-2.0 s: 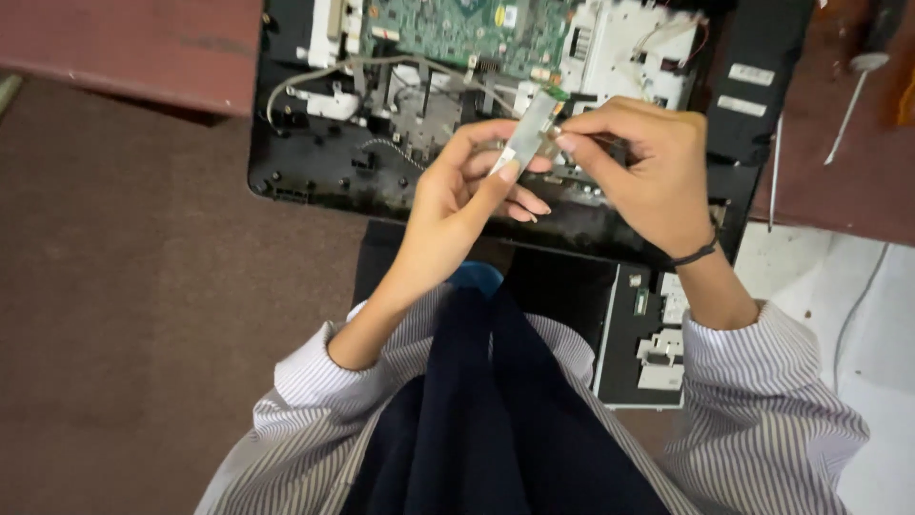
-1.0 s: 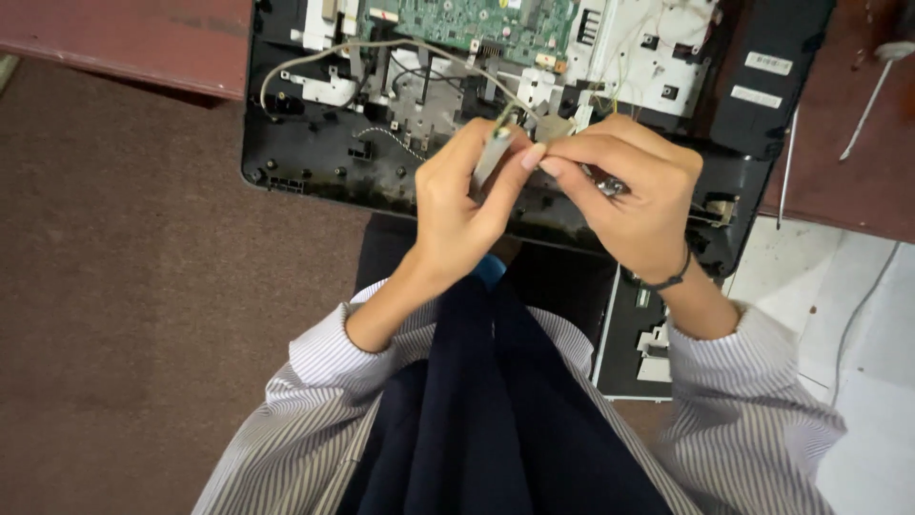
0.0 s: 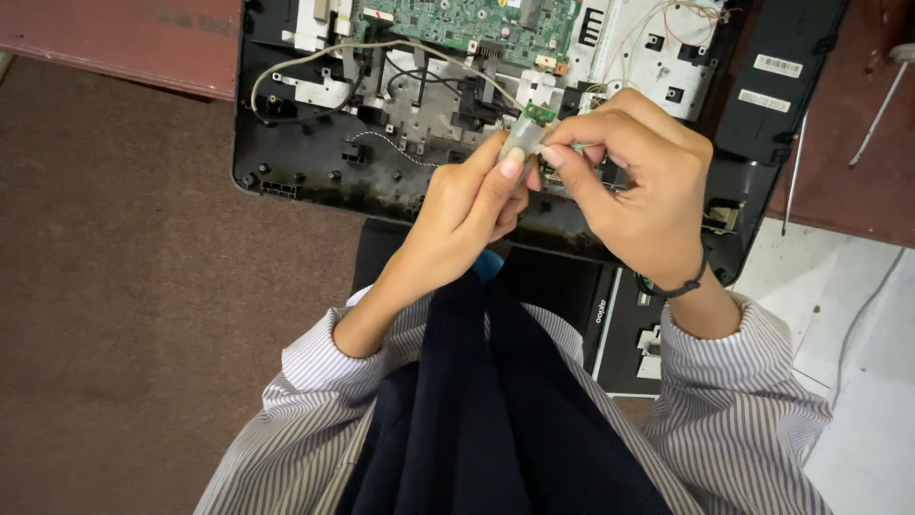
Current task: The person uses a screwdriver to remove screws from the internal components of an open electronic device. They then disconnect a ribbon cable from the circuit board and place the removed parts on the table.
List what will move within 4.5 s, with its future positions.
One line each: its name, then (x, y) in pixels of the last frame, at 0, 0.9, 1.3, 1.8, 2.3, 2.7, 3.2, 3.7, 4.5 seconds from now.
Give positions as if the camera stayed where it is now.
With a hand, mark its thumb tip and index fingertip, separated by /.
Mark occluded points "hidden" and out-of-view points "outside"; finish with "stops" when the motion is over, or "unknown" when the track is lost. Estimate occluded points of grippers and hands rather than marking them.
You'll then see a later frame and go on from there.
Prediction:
small green circuit board in grey sleeve: (519, 147) (522, 159) (518, 158) (518, 161) (512, 158) (511, 189) (512, 210) (521, 211) (648, 81)
multicoloured wire bundle with white connector: (626, 64) (623, 76) (621, 77) (619, 78) (591, 82) (607, 88) (610, 103) (613, 114) (665, 45)
left hand: (514, 160)/(529, 191) (511, 172)/(525, 207) (511, 175)/(519, 210) (514, 180)/(515, 212) (505, 171)/(513, 212) (509, 171)/(504, 237) (518, 184)/(499, 248) (523, 192)/(503, 253) (361, 83)/(354, 75)
right hand: (550, 137)/(551, 147) (545, 159)/(553, 163) (545, 156)/(549, 163) (541, 155)/(548, 163) (534, 160)/(539, 152) (538, 186)/(528, 149) (535, 202)/(527, 184) (531, 212)/(528, 188) (654, 105)/(671, 94)

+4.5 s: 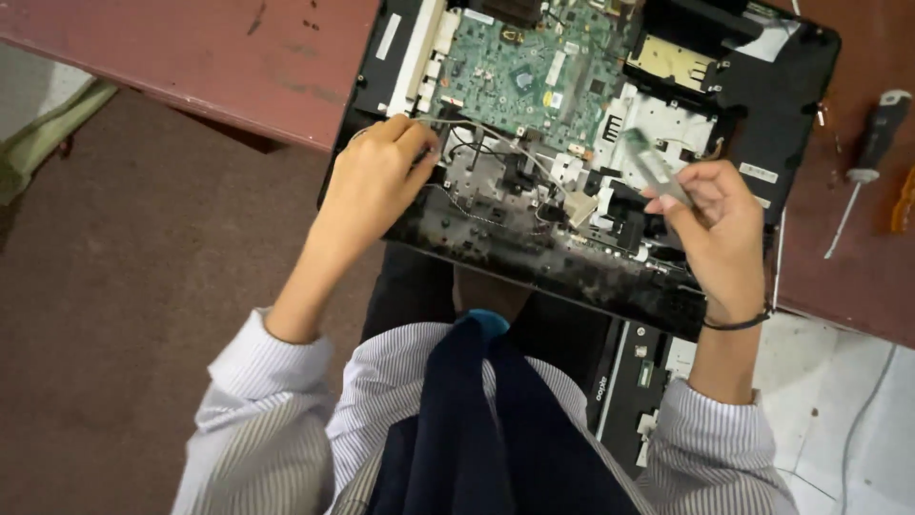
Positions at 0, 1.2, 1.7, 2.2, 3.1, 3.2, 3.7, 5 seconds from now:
small green circuit board in grey sleeve: (658, 172) (582, 210) (583, 201) (582, 204) (577, 206) (577, 207) (590, 201) (552, 171)
multicoloured wire bundle with white connector: (672, 147) (644, 146) (626, 151) (622, 153) (621, 151) (620, 151) (627, 150) (632, 152)
thin black cable with white connector: (469, 147) (511, 159) (508, 164) hidden hidden hidden hidden (472, 160)
left hand: (428, 149)/(424, 142) (524, 164)/(539, 149) (529, 148)/(567, 146) (541, 175)/(558, 176) (537, 176)/(537, 187) (539, 177)/(537, 189) (532, 188)/(534, 178) (422, 130)/(416, 114)
right hand: (663, 191)/(677, 183) (594, 213)/(580, 199) (599, 203)/(585, 188) (598, 202)/(584, 190) (593, 203)/(579, 193) (592, 203)/(578, 193) (605, 192)/(590, 190) (556, 197)/(556, 164)

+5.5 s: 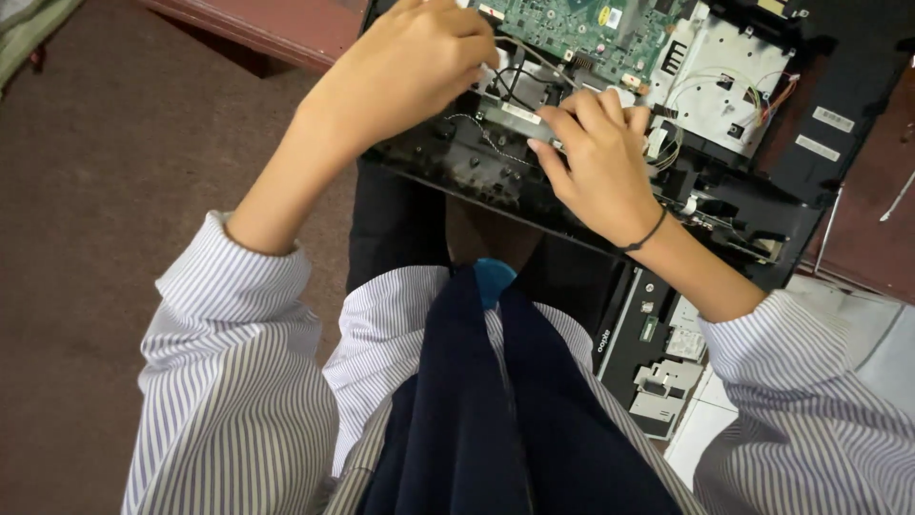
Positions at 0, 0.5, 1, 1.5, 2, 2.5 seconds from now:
small green circuit board in grey sleeve: (520, 117) (528, 127) (534, 126) (529, 127) (540, 135) (527, 128)
multicoloured wire bundle with white connector: (678, 112) (675, 112) (675, 112) (675, 112) (694, 92) (674, 140)
left hand: (478, 59)/(478, 64) (514, 104)/(520, 111) (513, 117)/(518, 109) (511, 109)/(507, 109) (502, 100)/(547, 115) (470, 106)/(507, 121)
right hand: (532, 140)/(544, 112) (534, 146)/(542, 114) (541, 138)/(543, 113) (555, 130)/(557, 102) (635, 162)/(620, 145) (904, 144)/(897, 130)

